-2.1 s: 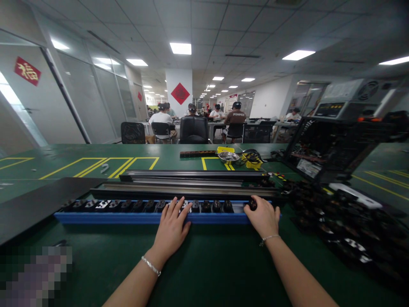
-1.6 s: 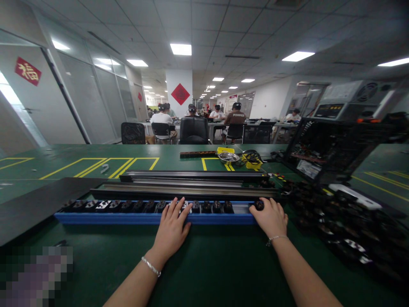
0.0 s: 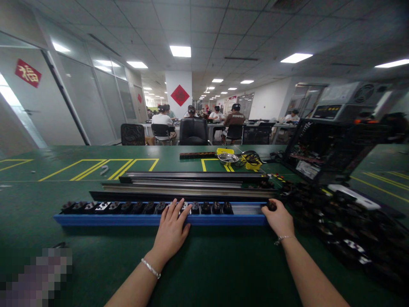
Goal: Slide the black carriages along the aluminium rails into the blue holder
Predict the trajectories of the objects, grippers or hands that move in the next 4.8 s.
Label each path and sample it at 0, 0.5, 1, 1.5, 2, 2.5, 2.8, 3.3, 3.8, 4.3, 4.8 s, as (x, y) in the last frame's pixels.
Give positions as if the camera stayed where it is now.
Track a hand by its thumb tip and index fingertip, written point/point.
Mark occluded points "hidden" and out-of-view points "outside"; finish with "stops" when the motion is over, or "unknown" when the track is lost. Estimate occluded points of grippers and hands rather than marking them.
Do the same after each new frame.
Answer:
black carriage: (272, 206) (272, 206) (279, 207) (283, 207) (297, 207) (296, 211) (293, 210) hidden hidden hidden hidden
left hand: (185, 222)/(191, 205) (183, 221)/(191, 205) (183, 222)/(191, 205) (184, 222)/(191, 205) (184, 222)/(191, 205) (185, 222)/(191, 205) (184, 222)/(191, 205) (187, 222)/(191, 205) (197, 238)/(208, 218) stops
right hand: (265, 206)/(269, 201) (266, 206)/(268, 201) (274, 207)/(275, 202) (277, 207)/(279, 204) (289, 208)/(291, 204) (290, 212)/(291, 205) (289, 211)/(289, 206) (284, 203)/(288, 194) (225, 208)/(225, 202) stops

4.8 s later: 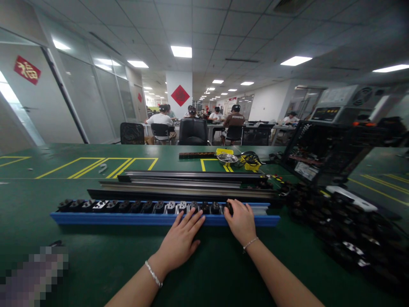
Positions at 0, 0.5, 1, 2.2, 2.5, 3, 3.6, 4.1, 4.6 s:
black carriage: (229, 207) (230, 208) (229, 207) (235, 206) (236, 206) (239, 206) (243, 206) (245, 206) (247, 206)
right hand: (227, 208)/(227, 201) (225, 207)/(226, 203) (226, 207)/(226, 204) (232, 208)/(234, 202) (234, 208)/(234, 202) (236, 208)/(238, 201) (240, 208)/(241, 200) (242, 208)/(242, 200) (245, 208)/(246, 200)

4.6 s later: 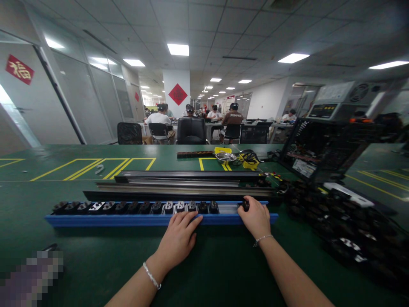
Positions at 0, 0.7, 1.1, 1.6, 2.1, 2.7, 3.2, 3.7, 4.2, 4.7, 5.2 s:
black carriage: (245, 205) (248, 204) (250, 205) (252, 205) (254, 205) (256, 205) (259, 205) (260, 205) (261, 204) (265, 204) (268, 204)
right hand: (243, 207)/(244, 199) (245, 207)/(247, 199) (246, 207)/(250, 199) (249, 206)/(251, 199) (251, 207)/(254, 199) (252, 207)/(254, 200) (254, 207)/(258, 200) (256, 207)/(257, 200) (258, 207)/(258, 201) (261, 206)/(262, 200) (263, 206)/(265, 199)

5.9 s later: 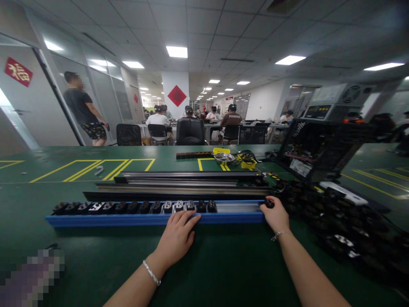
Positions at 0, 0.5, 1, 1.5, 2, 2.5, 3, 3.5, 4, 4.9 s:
black carriage: (269, 203) (273, 203) (275, 203) (298, 210) (291, 210) hidden hidden hidden hidden hidden
right hand: (263, 205)/(265, 199) (266, 205)/(269, 200) (268, 205)/(271, 200) (288, 210)/(292, 206) (288, 214)/(288, 205) (231, 206)/(228, 199) (211, 208)/(211, 201) (214, 208)/(214, 203) (214, 208)/(214, 204) (217, 208)/(217, 205)

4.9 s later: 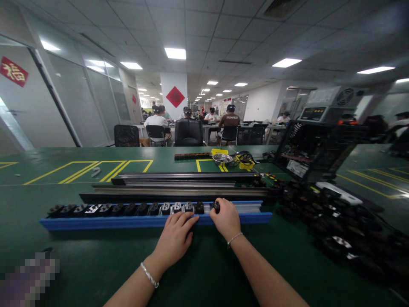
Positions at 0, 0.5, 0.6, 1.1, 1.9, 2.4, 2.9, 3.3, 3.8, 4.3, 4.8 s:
black carriage: (217, 206) (218, 207) (218, 207) (220, 206) (221, 206) (223, 205) (223, 205) (223, 205) (224, 205) (225, 205) (228, 204)
right hand: (215, 209)/(215, 206) (215, 207)/(216, 204) (215, 207)/(216, 203) (217, 207)/(218, 206) (219, 207)/(220, 205) (220, 207)/(222, 207) (220, 207)/(222, 206) (221, 207)/(223, 206) (222, 206)/(223, 206) (223, 207)/(224, 205) (227, 207)/(226, 201)

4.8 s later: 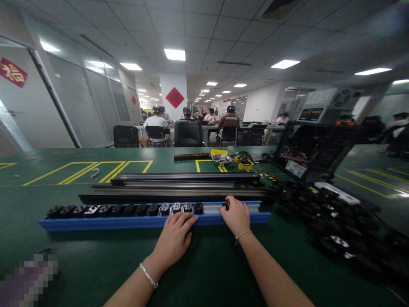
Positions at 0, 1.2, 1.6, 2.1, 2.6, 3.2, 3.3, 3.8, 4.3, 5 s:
black carriage: (228, 205) (235, 205) (238, 205) (239, 204) (241, 205) (244, 204) (245, 204) (249, 204) (252, 205) (256, 204)
right hand: (226, 207)/(225, 201) (233, 207)/(236, 198) (235, 207)/(236, 198) (236, 206)/(238, 198) (239, 206)/(241, 197) (241, 206)/(244, 198) (242, 207)/(245, 199) (246, 207)/(248, 200) (247, 206)/(250, 201) (252, 205)/(253, 199)

